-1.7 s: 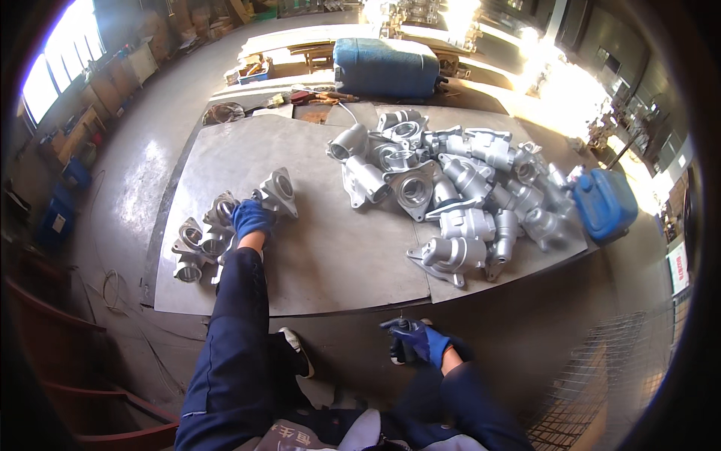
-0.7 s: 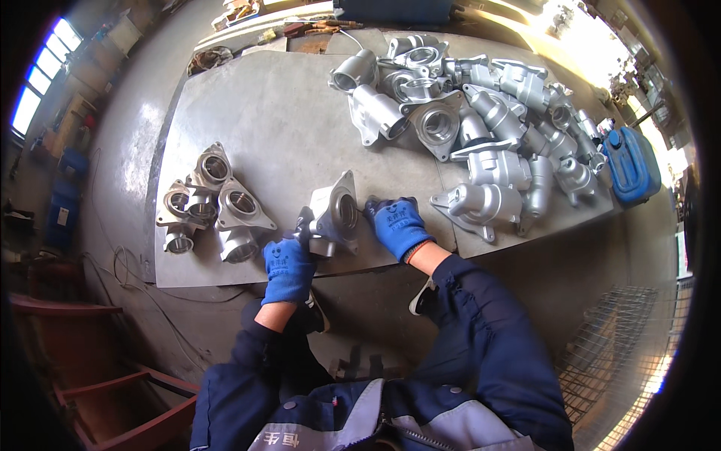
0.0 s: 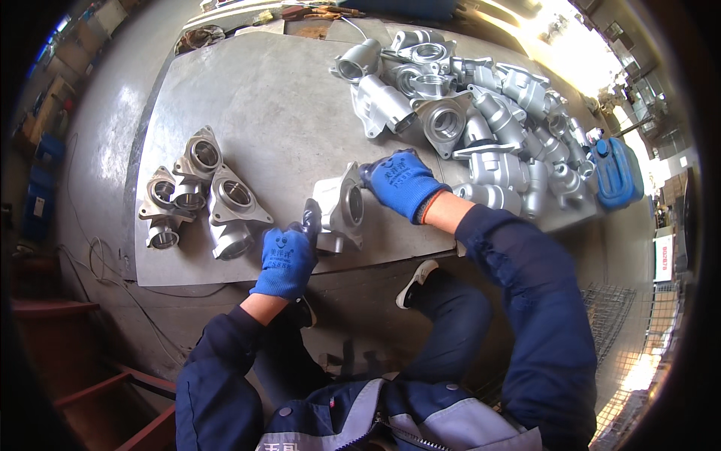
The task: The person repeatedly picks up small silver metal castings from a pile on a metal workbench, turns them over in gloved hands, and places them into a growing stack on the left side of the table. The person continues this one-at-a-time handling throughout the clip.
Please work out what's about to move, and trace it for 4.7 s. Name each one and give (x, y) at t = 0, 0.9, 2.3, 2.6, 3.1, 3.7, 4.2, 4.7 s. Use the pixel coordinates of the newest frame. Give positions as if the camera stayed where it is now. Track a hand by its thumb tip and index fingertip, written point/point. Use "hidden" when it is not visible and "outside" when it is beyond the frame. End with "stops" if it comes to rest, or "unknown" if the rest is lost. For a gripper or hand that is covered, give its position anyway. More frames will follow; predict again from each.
silver flanged metal casting: (339, 209) (259, 129) (256, 137) stops
silver flanged metal casting: (382, 106) (382, 106) (343, 238) (342, 240) (352, 237) (339, 228) stops
small thin deburring tool: (364, 173) (434, 266) (363, 234) (351, 258) (380, 217) (356, 253) (374, 209) (368, 237)
left hand: (304, 239)/(308, 203) (248, 157)/(237, 160) (332, 253)/(354, 205) (334, 254)/(352, 209) (343, 251)/(357, 208) (335, 244)/(348, 199) stops
right hand: (376, 180)/(376, 180) (428, 273)/(409, 271) (373, 241)/(369, 238) (354, 268)/(354, 265) (386, 229)/(384, 222) (359, 261)/(362, 257) (386, 214)/(383, 213) (369, 249)/(371, 244)

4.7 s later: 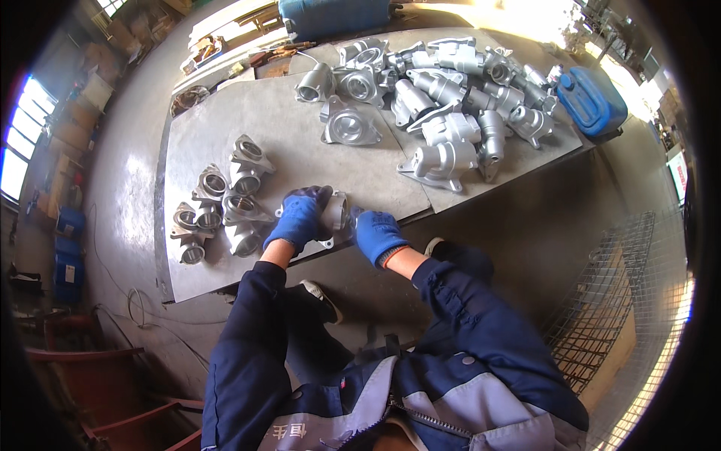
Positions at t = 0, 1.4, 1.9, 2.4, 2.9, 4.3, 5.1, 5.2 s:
silver flanged metal casting: (327, 214) (336, 207) (324, 216) (338, 198) (340, 198) (345, 199) (356, 201) (355, 200)
small thin deburring tool: (351, 216) (360, 191) (360, 216) (361, 200) (361, 186) (403, 237) (376, 236) (369, 241)
left hand: (328, 229)/(327, 195) (317, 214)/(317, 199) (314, 207)/(315, 195) (330, 213)/(327, 180) (338, 212)/(329, 179) (366, 218)/(367, 200) (351, 244)/(328, 212) (352, 245)/(329, 212)
right hand: (354, 226)/(357, 222) (366, 195)/(367, 194) (354, 218)/(358, 221) (352, 197)/(358, 196) (370, 186)/(370, 187) (400, 249)/(401, 236) (374, 240)/(381, 239) (368, 244)/(376, 244)

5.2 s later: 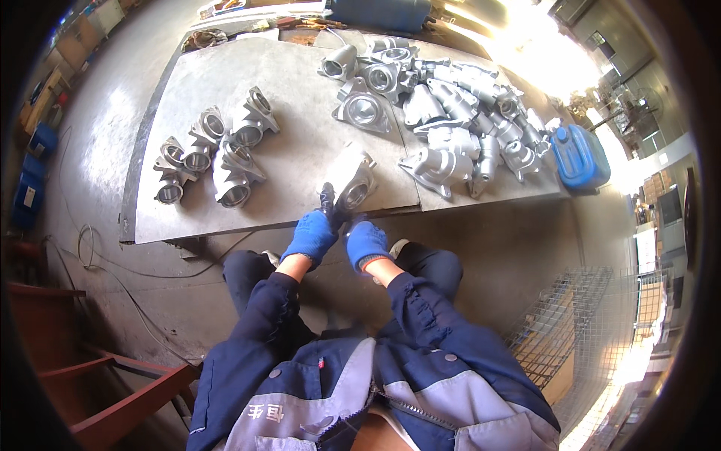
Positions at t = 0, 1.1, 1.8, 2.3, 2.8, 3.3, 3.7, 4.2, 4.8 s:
silver flanged metal casting: (350, 180) (357, 180) (352, 173) (351, 188) (356, 188) (356, 177) (344, 178) (347, 165) (362, 152)
small thin deburring tool: (351, 223) (375, 179) (365, 181) hidden hidden hidden hidden (379, 161) (382, 160)
left hand: (336, 222)/(322, 185) (345, 216)/(329, 181) (349, 218)/(332, 185) (380, 154)/(372, 153) (378, 152)/(368, 155) (329, 185)/(328, 179) (339, 163)/(333, 145) (353, 149)/(349, 142) (367, 123)/(358, 131)
right hand: (351, 225)/(357, 228) (373, 184)/(377, 184) (366, 187)/(369, 187) (362, 193)/(364, 195) (339, 255)/(340, 253) (346, 198)/(351, 195) (365, 161)/(351, 164) (377, 163)/(381, 158) (382, 162)/(384, 161)

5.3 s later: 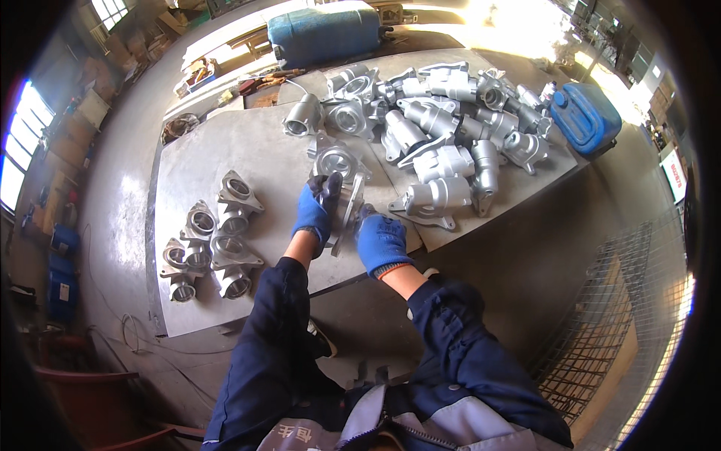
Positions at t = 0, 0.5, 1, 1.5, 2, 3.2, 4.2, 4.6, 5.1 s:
silver flanged metal casting: (344, 207) (345, 205) (345, 211) (329, 254) (324, 258) (332, 249) (255, 226) (248, 228) (248, 228)
silver flanged metal casting: (335, 159) (335, 159) (335, 159) (335, 159) (335, 159) (335, 159) (335, 159) (335, 159) (334, 199)
small thin deburring tool: (362, 216) (350, 246) (337, 299) hidden hidden hidden (397, 313) (383, 311) (371, 310)
left hand: (338, 175)/(333, 183) (336, 171)/(336, 182) (335, 177)/(332, 186) (319, 198)/(327, 208) (315, 263)/(316, 232) (310, 259)/(312, 233) (283, 236)/(278, 229) (300, 197)/(295, 171) (326, 195)/(322, 190)
right hand: (362, 223)/(365, 220) (347, 255)/(350, 255) (343, 301)/(345, 299) (338, 259)/(339, 253) (341, 247)/(346, 241) (385, 303)/(388, 304) (385, 317)/(389, 322) (375, 312)/(372, 315) (371, 311)/(361, 311)

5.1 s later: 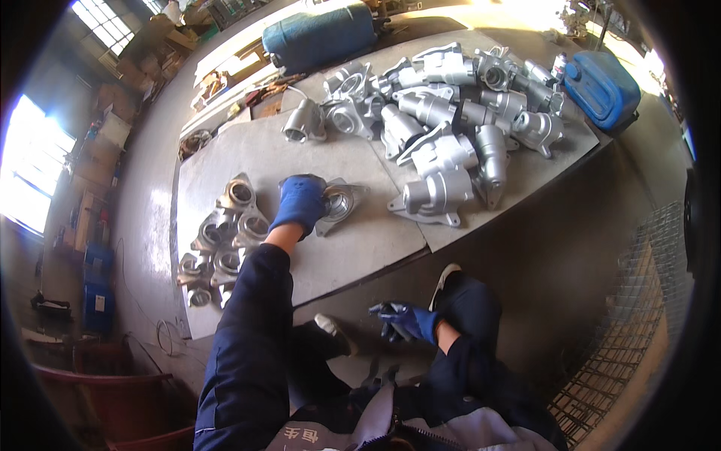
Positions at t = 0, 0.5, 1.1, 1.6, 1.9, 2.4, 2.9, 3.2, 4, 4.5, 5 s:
silver flanged metal casting: (333, 203) (327, 261) (337, 257) (340, 259) (338, 257) (342, 254) (342, 256) (339, 255) (338, 262) (327, 239) (325, 240)
small thin deburring tool: (381, 311) (368, 259) (350, 287) (370, 230) (369, 268) (373, 217) hidden hidden (356, 263) (344, 201) (345, 217)
left hand: (326, 199)/(322, 194) (306, 287)/(299, 249) (306, 274)/(305, 258) (314, 278)/(310, 249) (310, 276)/(309, 255) (316, 276)/(314, 255) (318, 272)/(317, 250) (318, 271)/(316, 246) (317, 264)/(313, 253) (306, 230)/(306, 229) (310, 232)/(309, 227)
right hand: (380, 312)/(372, 312) (372, 258)/(373, 258) (353, 295)/(358, 295) (372, 235)/(375, 233) (373, 274)/(375, 272) (375, 222)/(379, 220) (363, 242)/(370, 241) (349, 263)/(358, 258) (348, 270)/(357, 261) (353, 202)/(352, 196) (352, 224)/(352, 216)

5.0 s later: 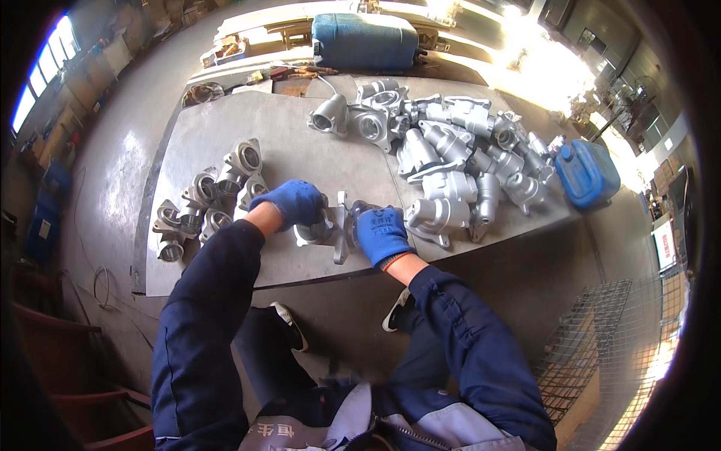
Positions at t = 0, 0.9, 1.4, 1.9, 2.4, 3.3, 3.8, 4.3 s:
silver flanged metal casting: (329, 228) (328, 231) (328, 240) (339, 242) (339, 242) (337, 245) stops
small thin deburring tool: (355, 212) (364, 260) (353, 234) (343, 208) (351, 209) (353, 221) (351, 243) (348, 280)
left hand: (317, 216)/(316, 211) (307, 228)/(307, 227) (317, 211)/(321, 207) (327, 213)/(322, 215) (331, 212)/(330, 210) (332, 213)/(331, 211) (337, 211)/(331, 212) (336, 202)/(326, 212)
right hand: (360, 220)/(360, 213) (358, 265)/(365, 245) (335, 248)/(338, 253) (352, 217)/(353, 215) (355, 212)/(356, 206) (359, 226)/(359, 225) (357, 250)/(358, 250) (352, 282)/(351, 282)

